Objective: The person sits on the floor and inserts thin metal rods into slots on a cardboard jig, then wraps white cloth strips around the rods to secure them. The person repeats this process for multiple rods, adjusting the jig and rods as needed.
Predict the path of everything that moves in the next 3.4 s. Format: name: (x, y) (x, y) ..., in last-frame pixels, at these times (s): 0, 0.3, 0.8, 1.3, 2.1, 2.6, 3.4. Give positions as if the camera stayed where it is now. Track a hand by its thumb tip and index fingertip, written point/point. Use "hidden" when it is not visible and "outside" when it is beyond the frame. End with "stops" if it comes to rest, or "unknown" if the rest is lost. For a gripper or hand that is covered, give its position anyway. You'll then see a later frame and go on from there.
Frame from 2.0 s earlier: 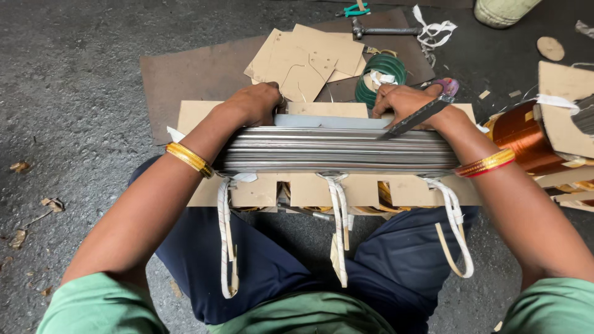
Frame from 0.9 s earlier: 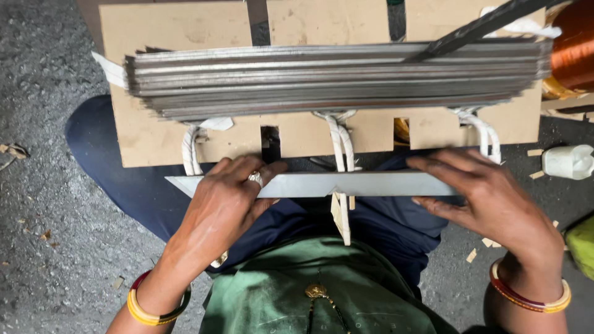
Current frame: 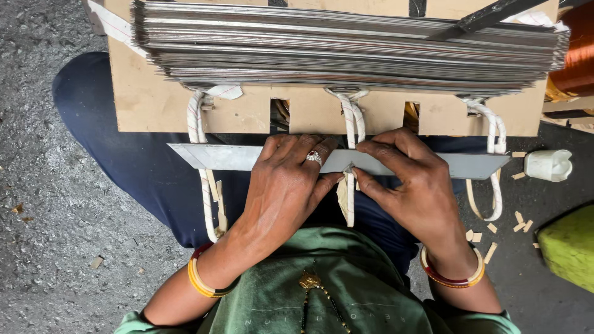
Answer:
smooth grey steel lamination strip: (347, 160) (349, 161) (351, 163) (353, 167) (381, 116) (388, 106) (372, 108)
left hand: (339, 178)/(330, 145) (343, 178)/(331, 148) (340, 180)/(337, 146) (336, 184)/(339, 153) (343, 118)/(372, 99) (342, 108)/(373, 89) (321, 117)/(367, 94)
right hand: (356, 172)/(362, 143) (358, 172)/(366, 146) (357, 174)/(364, 148) (356, 171)/(372, 153) (532, 109)/(523, 102) (527, 94)/(526, 93) (520, 100)/(521, 99)

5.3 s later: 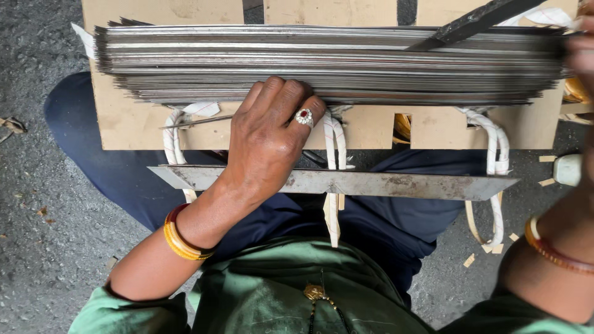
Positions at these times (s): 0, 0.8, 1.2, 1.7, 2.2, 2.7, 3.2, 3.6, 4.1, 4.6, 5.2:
black tape-handled blade tool: (478, 22) (441, 144) (420, 147) (480, 154) (472, 24) (479, 18) stops
smooth grey steel lamination strip: (339, 108) (326, 106) (326, 106) (328, 104) (326, 102) (331, 103) (330, 105) (333, 105) (333, 103) hidden hidden
left hand: (310, 121)/(318, 105) (305, 111)/(310, 103) (311, 111)/(311, 99) (305, 106)/(310, 100) (304, 109)/(306, 104) (304, 115)/(305, 112) (289, 109)/(288, 120) (290, 106)/(288, 112) (302, 116)/(301, 112) (321, 195)/(316, 163) (265, 150)/(255, 129)

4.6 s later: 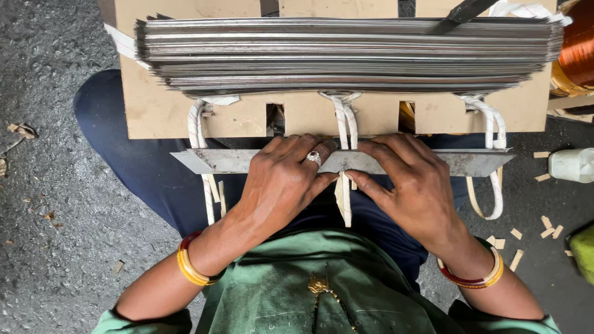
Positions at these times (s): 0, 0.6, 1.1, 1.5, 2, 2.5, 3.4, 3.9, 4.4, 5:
rust-spotted steel lamination strip: (343, 161) (341, 162) (341, 162) (345, 162) (366, 161) (413, 164) (425, 150) (429, 147) (435, 147) (439, 137)
left hand: (334, 178)/(330, 147) (283, 133)/(275, 113) (241, 129)/(238, 99) (338, 181)/(338, 143) (343, 176)/(348, 154) (211, 139)/(205, 123) (197, 102)/(201, 107) (211, 123)/(215, 103) (208, 121)/(212, 108) (193, 107)/(176, 106)
right hand: (350, 176)/(362, 147) (411, 152)/(428, 126) (414, 139)/(426, 110) (358, 174)/(368, 150) (373, 165)/(397, 155) (430, 176)/(445, 160) (437, 149)/(452, 147) (445, 145)/(461, 146) (443, 146)/(461, 146) (445, 141)/(457, 137)

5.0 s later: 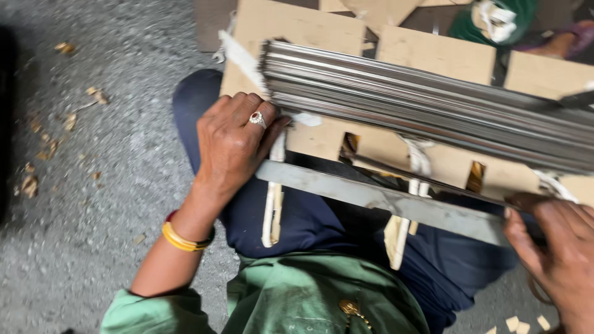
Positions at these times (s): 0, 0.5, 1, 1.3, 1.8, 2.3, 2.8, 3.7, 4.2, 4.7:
rust-spotted steel lamination strip: (501, 203) (445, 173) (427, 157) (425, 158) (425, 159) (423, 152) (431, 151) (434, 142) stops
left hand: (282, 119)/(270, 116) (272, 123)/(274, 108) (271, 129)/(275, 110) (265, 142)/(272, 111) (257, 145)/(274, 112) (256, 144)/(272, 117) (292, 125)/(298, 108) (306, 122)/(309, 113) (306, 120)/(309, 114) (303, 124)/(310, 119)
right hand: (506, 209)/(521, 208) (454, 181)/(459, 175) (443, 175)/(450, 166) (439, 176)/(446, 170) (438, 177)/(444, 169) (441, 173)/(442, 162) (431, 161)/(430, 153) (450, 147)/(462, 160) (441, 150)/(458, 165) (460, 154)/(458, 157)

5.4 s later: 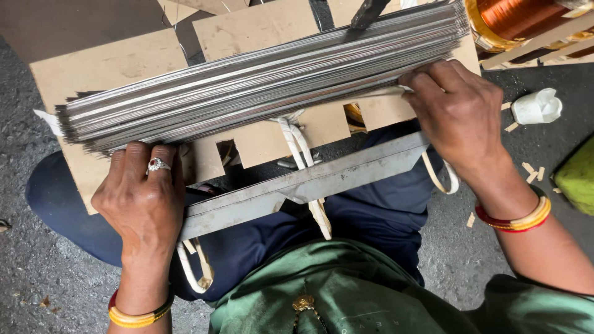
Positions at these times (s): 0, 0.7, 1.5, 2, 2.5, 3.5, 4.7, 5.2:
notched grey steel lamination strips: (297, 187) (297, 187) (303, 180) (316, 178) (308, 149) (346, 133) (375, 153) (347, 128)
left hand: (168, 151)/(166, 148) (252, 191)/(234, 166) (293, 204)/(278, 171) (308, 196)/(294, 173) (201, 201)/(186, 194) (151, 170)/(137, 171) (158, 174)/(144, 173) (160, 176)/(146, 175)
right hand: (410, 89)/(411, 82) (382, 134)/(389, 128) (317, 194)/(318, 161) (318, 186)/(324, 164) (355, 136)/(362, 132) (358, 135)/(368, 137) (386, 153)/(396, 152) (360, 133)/(372, 129)

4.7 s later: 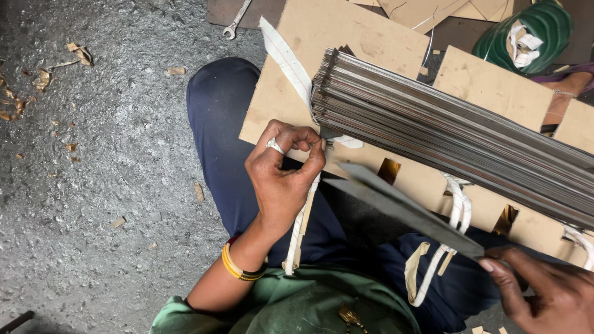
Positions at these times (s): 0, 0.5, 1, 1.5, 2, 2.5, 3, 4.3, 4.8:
notched grey steel lamination strips: (473, 249) (479, 217) (457, 191) (473, 199) (548, 219) (542, 219) (523, 200) hidden hidden
left hand: (319, 145)/(314, 138) (320, 147)/(314, 141) (315, 146)/(311, 139) (440, 251)/(458, 228) (511, 219)/(528, 214) (511, 216)/(528, 215) (506, 207)/(530, 201) (457, 226)/(494, 223) (450, 260)/(441, 242)
right hand: (490, 258)/(494, 262) (493, 232)/(502, 235) (464, 205)/(490, 224) (523, 239)/(539, 225) (579, 255)/outside (580, 260)/outside (571, 265)/outside (534, 286)/(532, 279) (374, 288)/(394, 249)

